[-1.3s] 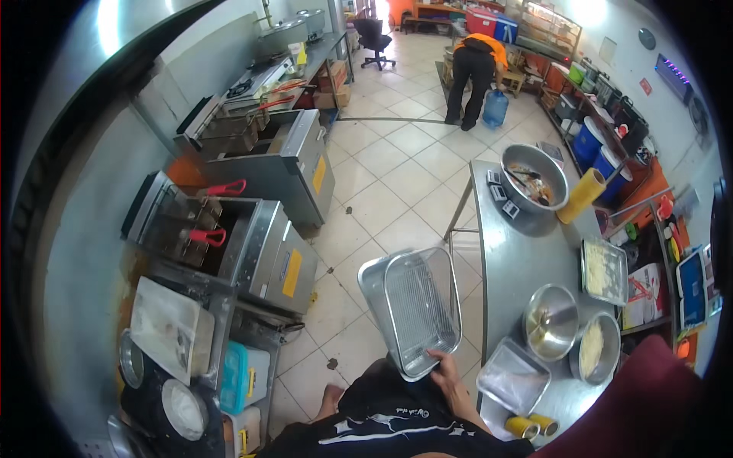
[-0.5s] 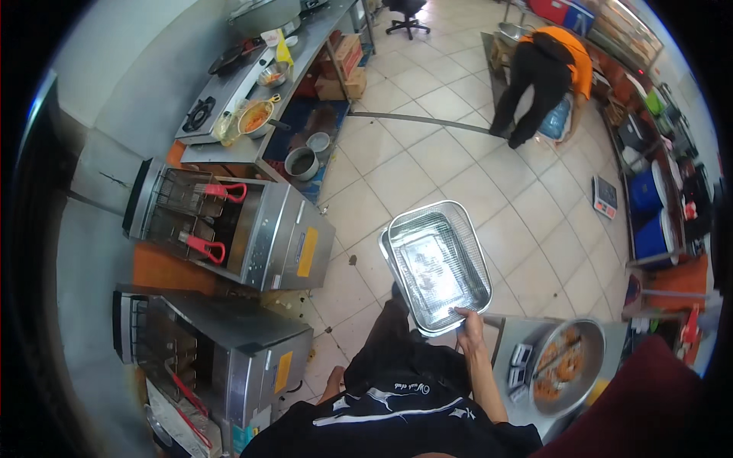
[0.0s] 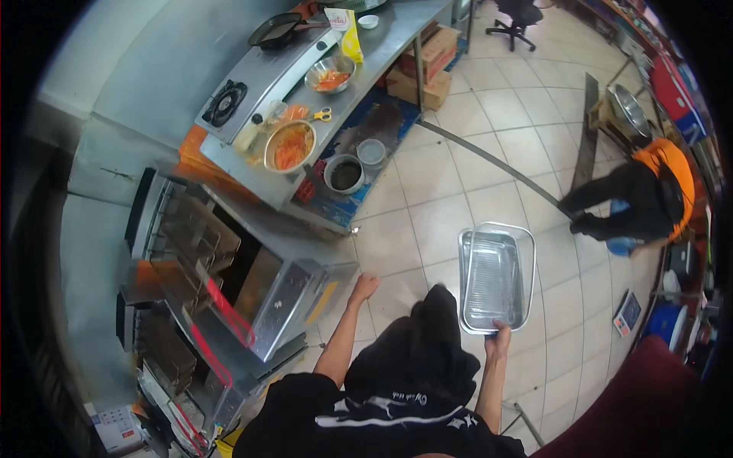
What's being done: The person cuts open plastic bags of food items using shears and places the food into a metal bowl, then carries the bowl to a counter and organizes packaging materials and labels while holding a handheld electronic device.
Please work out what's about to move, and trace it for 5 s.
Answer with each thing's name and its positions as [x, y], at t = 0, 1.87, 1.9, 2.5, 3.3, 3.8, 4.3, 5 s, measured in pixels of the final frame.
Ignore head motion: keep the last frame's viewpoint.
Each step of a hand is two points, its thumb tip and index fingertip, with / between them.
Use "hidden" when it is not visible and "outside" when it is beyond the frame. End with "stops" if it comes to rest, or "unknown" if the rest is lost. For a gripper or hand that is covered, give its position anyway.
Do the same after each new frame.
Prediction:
metal tray with wire mesh basket: [496, 278] [491, 158] [496, 150] [444, 67] [416, 42] [396, 35] [383, 26] [383, 26]
grey pot of dark oil: [344, 174] [399, 158] [402, 149] [281, 75] [207, 101] [205, 100] [217, 78] [217, 78]
small clear packet of red-orange seasoning: hidden hidden hidden hidden [335, 107] [335, 107] [329, 103] [331, 93]
left hand: [375, 282]/[376, 285] [384, 194]/[383, 194] [385, 187]/[385, 187] [269, 115]/[265, 120] [205, 132]/[210, 133] [192, 126]/[200, 138] [308, 106]/[315, 109] [284, 158]/[282, 164]
right hand: [494, 322]/[496, 312] [504, 204]/[508, 205] [508, 198]/[512, 198] [466, 97]/[469, 97] [436, 58]/[435, 60] [415, 43]/[416, 55] [323, 99]/[317, 100] [331, 75]/[326, 72]

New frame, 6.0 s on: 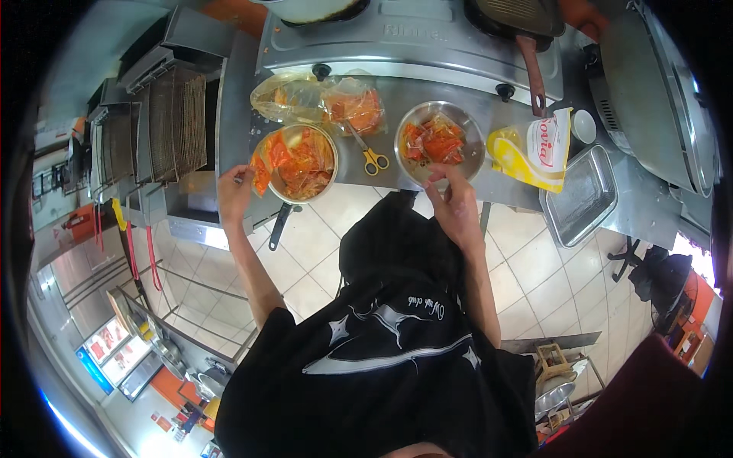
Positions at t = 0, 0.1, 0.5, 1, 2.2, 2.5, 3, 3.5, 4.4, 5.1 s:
yellow-handled scissors: [371, 157] [371, 157] [371, 157] [371, 157] [371, 157] [371, 157] [371, 157] [371, 157] [364, 149] [369, 201]
clear packet of orange seasoning: [267, 167] [263, 163] [273, 172] [281, 169] [278, 168] [286, 164] [289, 165] [290, 166] [251, 167] [282, 159]
left hand: [250, 169]/[250, 169] [248, 169]/[248, 169] [255, 173]/[254, 173] [264, 173]/[264, 173] [267, 173]/[267, 172] [276, 169]/[273, 167] [277, 171]/[274, 170] [274, 172]/[272, 170] [221, 175]/[233, 165] [277, 166]/[272, 153]
right hand: [430, 186]/[435, 170] [429, 187]/[433, 171] [421, 197]/[426, 184] [445, 146]/[455, 134] [454, 160]/[452, 151] [452, 156]/[454, 146] [455, 154]/[455, 147] [462, 150]/[465, 139] [374, 165]/[376, 160] [368, 226]/[355, 214]

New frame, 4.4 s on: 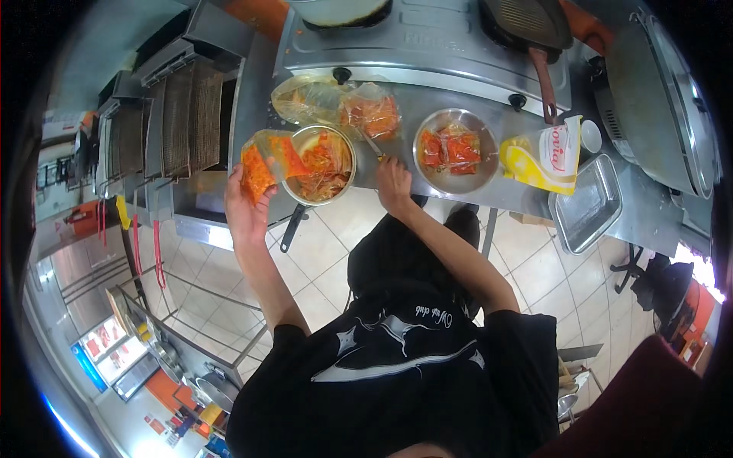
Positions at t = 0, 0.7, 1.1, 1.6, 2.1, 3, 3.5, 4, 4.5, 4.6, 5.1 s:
yellow-handled scissors: [379, 155] [391, 200] [415, 235] [427, 239] [424, 232] [416, 219] [414, 218] [413, 206] [413, 225] [413, 223] [412, 211]
clear packet of orange seasoning: [270, 163] [304, 156] [350, 146] [376, 155] [392, 168] [390, 177] [390, 179] [384, 169] [402, 173] [401, 170] [396, 168]
left hand: [241, 167]/[253, 158] [300, 160]/[294, 148] [349, 149]/[338, 129] [373, 157]/[366, 135] [390, 170]/[382, 145] [379, 177]/[377, 158] [385, 181]/[383, 159] [373, 176]/[375, 160] [384, 171]/[420, 149] [372, 173]/[408, 159] [378, 174]/[395, 168]
right hand: [389, 171]/[391, 165] [389, 225]/[376, 213] [428, 263]/[397, 259] [437, 271]/[401, 258] [426, 267]/[403, 249] [415, 253]/[391, 241] [409, 250]/[389, 236] [417, 238]/[392, 227] [417, 265]/[390, 245] [414, 262]/[390, 241] [410, 246]/[387, 230]

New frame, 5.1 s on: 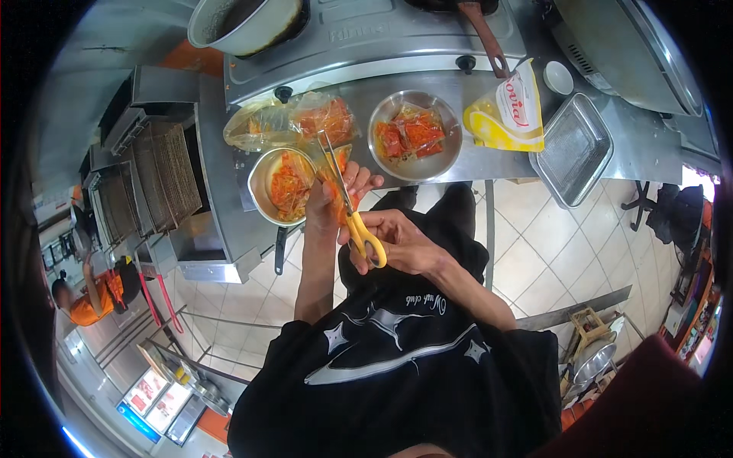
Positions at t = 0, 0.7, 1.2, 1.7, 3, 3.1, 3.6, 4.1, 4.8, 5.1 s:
yellow-handled scissors: [355, 220] [369, 192] [441, 176] [473, 161] [458, 184] [452, 194] [310, 172] [307, 129] [419, 183] [382, 224]
clear packet of orange seasoning: [339, 177] [350, 177] [409, 143] hidden hidden hidden hidden hidden hidden hidden
clear packet of orange seasoning: [287, 185] [287, 185] [287, 185] hidden hidden [271, 151] [270, 180] [282, 151] [271, 104] [341, 101]
left hand: [321, 190]/[340, 177] [341, 178]/[361, 171] [417, 154]/[419, 131] [408, 147]/[407, 138] [268, 155]/[266, 141] [243, 162]/[239, 155] [274, 182]/[271, 172] [305, 149]/[299, 134] [260, 76]/[264, 71] [285, 80]/[297, 82]
right hand: [364, 254]/[342, 242] [370, 219]/[352, 214] [454, 191]/[421, 179] [477, 192]/[444, 163] [443, 203]/[441, 177] [433, 208]/[435, 183] [305, 188]/[300, 157] [324, 133]/[302, 112] [397, 215]/[392, 173] [400, 276]/[364, 244]

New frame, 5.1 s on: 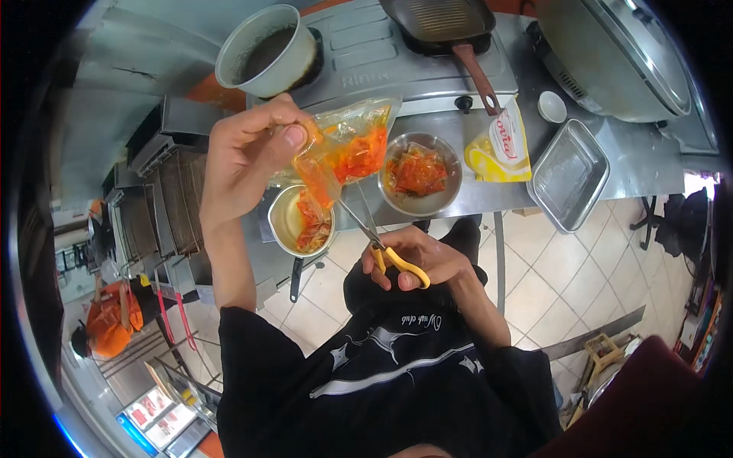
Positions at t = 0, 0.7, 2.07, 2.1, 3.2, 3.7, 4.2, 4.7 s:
yellow-handled scissors: [384, 250] [381, 265] [367, 260] [367, 259] [359, 252] [366, 236] [392, 208] [445, 202]
clear packet of orange seasoning: [342, 151] [338, 185] [340, 195] [338, 194] [337, 216] [357, 205] [391, 193] [399, 175]
left hand: [303, 132]/[312, 133] [313, 167]/[322, 162] [323, 219]/[321, 179] [324, 220]/[322, 179] [331, 238]/[341, 191] [343, 225]/[346, 195] [371, 210]/[380, 193] [374, 170]/[370, 152]
right hand: [397, 293]/[368, 268] [390, 309]/[370, 283] [374, 305]/[363, 281] [371, 303]/[362, 281] [356, 285]/[355, 274] [362, 262]/[361, 261] [380, 221]/[381, 232] [456, 213]/[431, 217]

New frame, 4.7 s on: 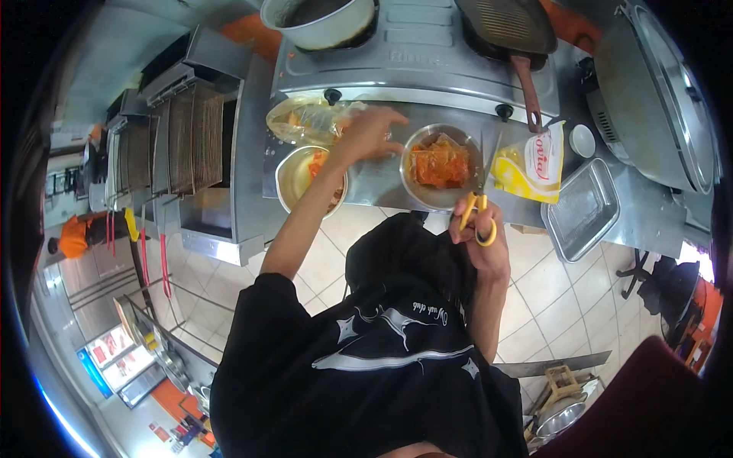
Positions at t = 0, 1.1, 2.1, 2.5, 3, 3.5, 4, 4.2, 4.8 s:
yellow-handled scissors: [479, 204] [417, 189] [463, 233] [436, 239] [433, 232] [428, 228] [431, 225] [430, 223] [434, 214]
clear packet of orange seasoning: [318, 167] [320, 173] [426, 131] [431, 155] [428, 164] [428, 176] [425, 174] [426, 181] [427, 186]
left hand: [403, 150]/[404, 131] [301, 158]/[307, 165] [413, 129]/[425, 103] [419, 160]/[436, 128] [417, 170]/[435, 140] [412, 182]/[437, 149] [415, 186]/[438, 143] [416, 192]/[442, 154] [421, 197]/[446, 160]
right hand: [490, 217]/[458, 214] [383, 201]/[400, 183] [432, 255]/[452, 237] [416, 284]/[434, 260] [417, 275]/[436, 261] [413, 269]/[429, 256] [414, 260]/[432, 254] [417, 258]/[432, 255] [436, 242]/[426, 241]

